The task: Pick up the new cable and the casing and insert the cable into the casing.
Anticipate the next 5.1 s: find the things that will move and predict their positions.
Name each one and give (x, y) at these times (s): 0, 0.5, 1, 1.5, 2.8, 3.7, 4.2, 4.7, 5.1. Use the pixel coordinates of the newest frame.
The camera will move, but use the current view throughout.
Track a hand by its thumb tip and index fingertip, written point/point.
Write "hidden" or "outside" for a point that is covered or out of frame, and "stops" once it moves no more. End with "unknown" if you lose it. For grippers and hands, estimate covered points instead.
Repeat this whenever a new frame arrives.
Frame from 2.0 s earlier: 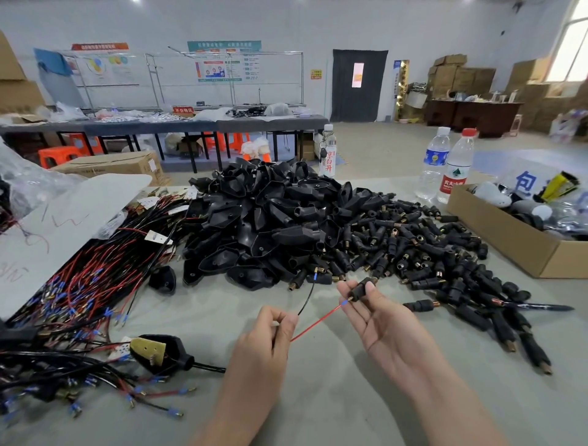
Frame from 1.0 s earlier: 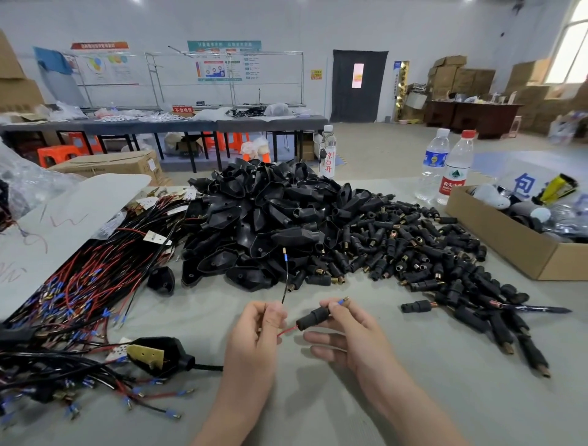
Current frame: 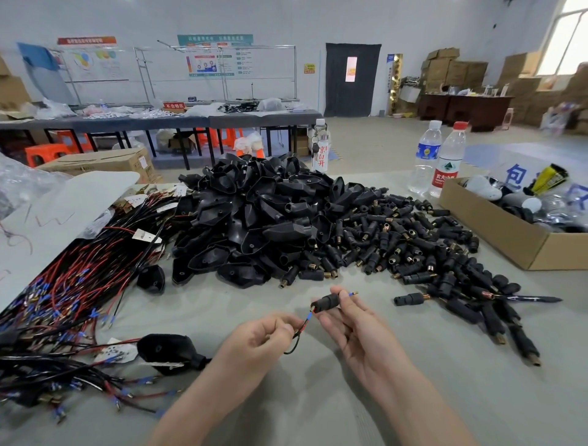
black cable with red lead and LED board: (292, 346) (285, 340) (283, 332) (209, 355) (210, 353) (213, 350) (210, 350) (296, 318) (288, 312)
black plastic casing: (169, 352) (165, 351) (159, 352) (156, 353) (148, 353) (145, 353) (156, 353) (184, 352) (182, 352)
black rubber stem with brass thread: (326, 303) (324, 300) (319, 301) (312, 301) (298, 303) (297, 310) (298, 312) (321, 304) (315, 301)
left hand: (287, 326)/(301, 334) (282, 317)/(300, 329) (272, 307)/(281, 323) (284, 312)/(287, 320) (282, 315)/(284, 320) (292, 318)/(294, 313) (292, 324)/(291, 319) (293, 330)/(292, 319) (282, 321)/(283, 317)
right hand: (337, 292)/(326, 290) (339, 284)/(325, 280) (333, 294)/(323, 289) (326, 294)/(313, 289) (314, 295)/(301, 291) (313, 289)/(305, 289) (331, 282)/(321, 287) (356, 277)/(348, 283) (335, 295)/(329, 285)

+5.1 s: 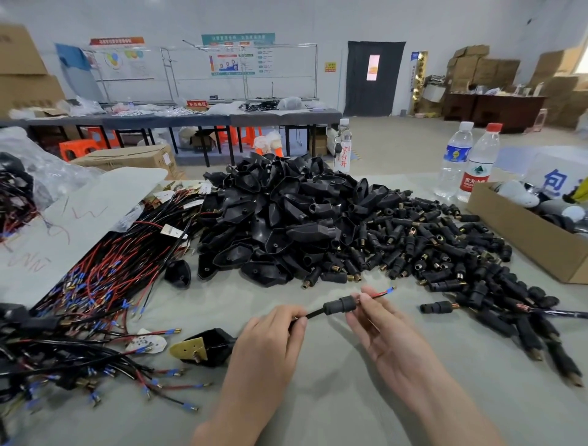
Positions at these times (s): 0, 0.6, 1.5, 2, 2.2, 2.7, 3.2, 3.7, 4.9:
black cable with red lead and LED board: (312, 315) (300, 322) (308, 320) (307, 323) (318, 316) (362, 298) (370, 298) (362, 298) (393, 297)
black plastic casing: (210, 348) (212, 347) (218, 343) (223, 346) (281, 337) (285, 344) (288, 345) (286, 333) (285, 325)
black rubber stem with brass thread: (340, 305) (325, 314) (333, 310) (336, 308) (347, 304) (328, 314) (320, 321) (311, 318) (338, 305)
left hand: (307, 323)/(307, 320) (306, 323)/(307, 318) (305, 323)/(304, 328) (311, 329)/(306, 318) (299, 340)/(299, 326) (305, 330)/(307, 333) (317, 335)/(312, 323) (302, 329)/(303, 322) (298, 331)/(297, 316)
right hand: (361, 300)/(354, 289) (347, 305)/(338, 292) (354, 301)/(344, 289) (353, 297)/(338, 292) (364, 291)/(348, 289) (343, 300)/(326, 295) (348, 298)/(337, 298) (386, 284)/(369, 287) (358, 293)/(342, 294)

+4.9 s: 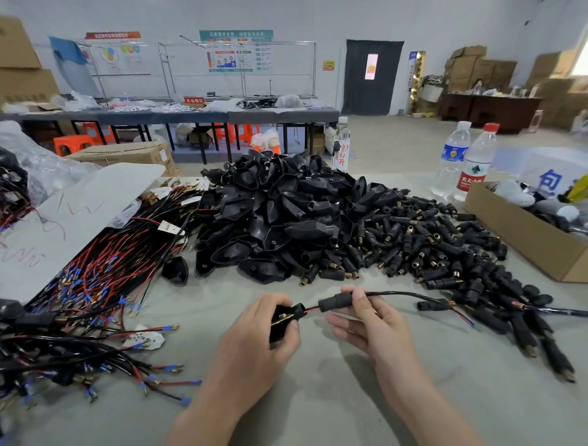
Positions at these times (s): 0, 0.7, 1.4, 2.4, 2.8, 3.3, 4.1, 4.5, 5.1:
black cable with red lead and LED board: (390, 293) (382, 293) (373, 299) (390, 295) (393, 298) (396, 297) (403, 298) (382, 297) (350, 309)
black plastic casing: (283, 321) (278, 330) (280, 329) (290, 322) (292, 324) (305, 331) (313, 328) (297, 342) (272, 336)
black rubber stem with brass thread: (335, 302) (323, 313) (315, 318) (327, 311) (328, 312) (336, 313) (345, 311) (313, 329) (285, 325)
left hand: (296, 327)/(294, 312) (292, 315)/(297, 320) (298, 313)/(294, 312) (291, 305)/(289, 313) (286, 307)/(289, 315) (299, 334)/(306, 327) (306, 326)/(307, 321) (327, 342)/(321, 312) (290, 336)/(295, 327)
right hand: (355, 290)/(339, 290) (339, 303)/(326, 292) (322, 306)/(307, 301) (352, 291)/(344, 298) (347, 299)/(340, 299) (357, 298)/(352, 295) (367, 297)/(365, 292) (331, 308)/(329, 300) (421, 290)/(400, 284)

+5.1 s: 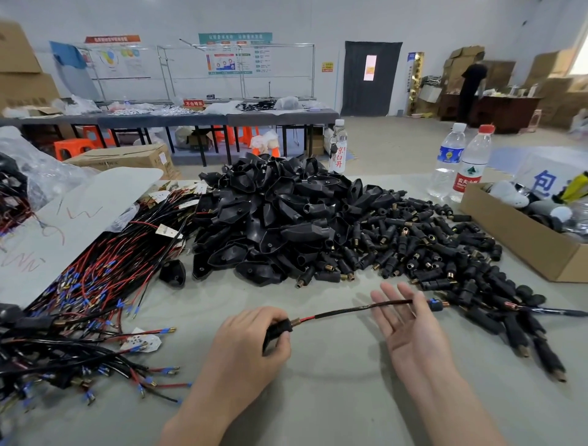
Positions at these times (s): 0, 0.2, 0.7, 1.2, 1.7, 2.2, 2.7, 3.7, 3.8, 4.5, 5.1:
black cable with red lead and LED board: (345, 311) (347, 309) (342, 313) (252, 303) (4, 364) hidden hidden hidden hidden hidden hidden
black plastic casing: (267, 338) (246, 342) (222, 345) (103, 289) outside hidden hidden hidden hidden hidden hidden
black rubber stem with brass thread: (280, 327) (281, 331) (284, 332) (175, 295) hidden hidden hidden hidden hidden hidden hidden
black cable with red lead and LED board: hidden hidden hidden hidden hidden (174, 247) (199, 206) (216, 301) (222, 306) (240, 310) (232, 314)
black plastic casing: hidden hidden hidden hidden hidden hidden (302, 256) (344, 299) (340, 303) (336, 315) (306, 314)
left hand: (286, 338)/(289, 328) (282, 336)/(288, 317) (292, 337)/(290, 335) (175, 299)/(176, 297) outside (162, 259)/(165, 263) (201, 204)/(216, 217) (236, 297)/(243, 297) (249, 302)/(257, 303) (275, 312)/(282, 312) (280, 314)/(287, 303)
right hand: (414, 291)/(394, 286) (407, 288)/(395, 279) (416, 288)/(394, 280) (329, 296)/(311, 293) (102, 352)/(88, 350) (267, 295)/(254, 283) (298, 259)/(296, 243) (336, 303)/(329, 295) (352, 289)/(324, 298) (332, 310)/(341, 282) (322, 318)/(316, 297)

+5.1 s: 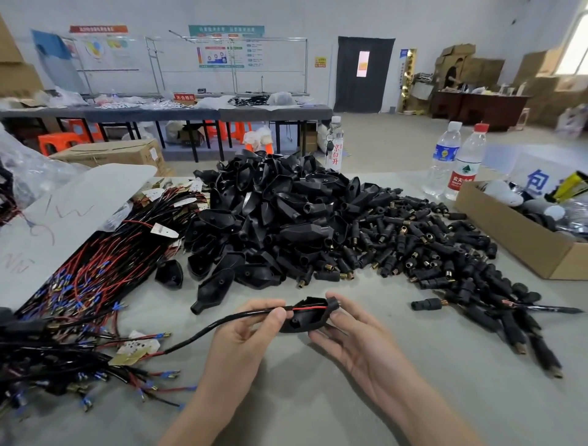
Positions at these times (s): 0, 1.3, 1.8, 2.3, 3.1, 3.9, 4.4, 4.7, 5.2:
black cable with red lead and LED board: (234, 317) (247, 306) (335, 279) (335, 306) (332, 307) (294, 327) (281, 340) (276, 339) (274, 338)
black plastic casing: (308, 315) (282, 303) (238, 287) (244, 311) (232, 312) (224, 312) (209, 322) (208, 322) (211, 317)
black rubber stem with brass thread: (427, 304) (427, 304) (427, 304) (427, 304) (427, 304) (427, 304) (419, 305) (405, 302) (388, 289)
left hand: (283, 316)/(290, 305) (259, 302)/(277, 300) (225, 291)/(239, 290) (219, 305)/(232, 283) (202, 312)/(226, 296) (363, 321)/(360, 294) (350, 314)/(352, 310) (343, 310)/(347, 316) (347, 315)/(344, 331)
right hand: (325, 319)/(318, 297) (360, 291)/(346, 292) (417, 287)/(407, 283) (418, 288)/(406, 282) (417, 290)/(406, 283) (384, 291)/(385, 281) (422, 306)/(421, 285) (408, 305)/(397, 296) (388, 295)/(376, 286)

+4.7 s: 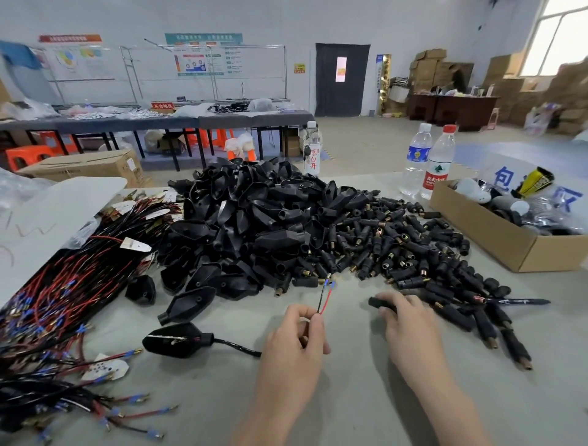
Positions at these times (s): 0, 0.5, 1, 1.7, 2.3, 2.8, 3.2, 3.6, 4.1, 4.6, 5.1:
black cable with red lead and LED board: (250, 352) (248, 351) (247, 351) (242, 350) (242, 346) (245, 328) (274, 306) (269, 311) (269, 310) (262, 313) (258, 307)
black plastic casing: (176, 340) (180, 334) (183, 330) (178, 330) (181, 331) (195, 332) (195, 330) (196, 331) (195, 330) (194, 331) (187, 331)
black rubber stem with brass thread: (383, 304) (363, 292) (361, 296) (330, 307) (324, 313) (342, 308) (343, 301) (343, 303) (342, 307) (335, 305) (324, 305)
left hand: (318, 317)/(322, 324) (322, 322)/(320, 339) (321, 321)/(317, 336) (311, 309)/(311, 317) (295, 295)/(309, 310) (301, 297)/(310, 319) (311, 320)/(319, 331) (311, 320)/(318, 332) (318, 327)/(315, 338) (307, 313)/(315, 322) (301, 308)/(308, 322)
right hand: (384, 307)/(374, 298) (364, 299)/(349, 290) (376, 311)/(348, 295) (347, 298)/(334, 281) (346, 293)/(330, 295) (361, 290)/(350, 287) (361, 289)/(350, 287) (360, 290)/(350, 285) (359, 290)/(346, 286) (357, 292)/(343, 290) (341, 297)/(327, 293)

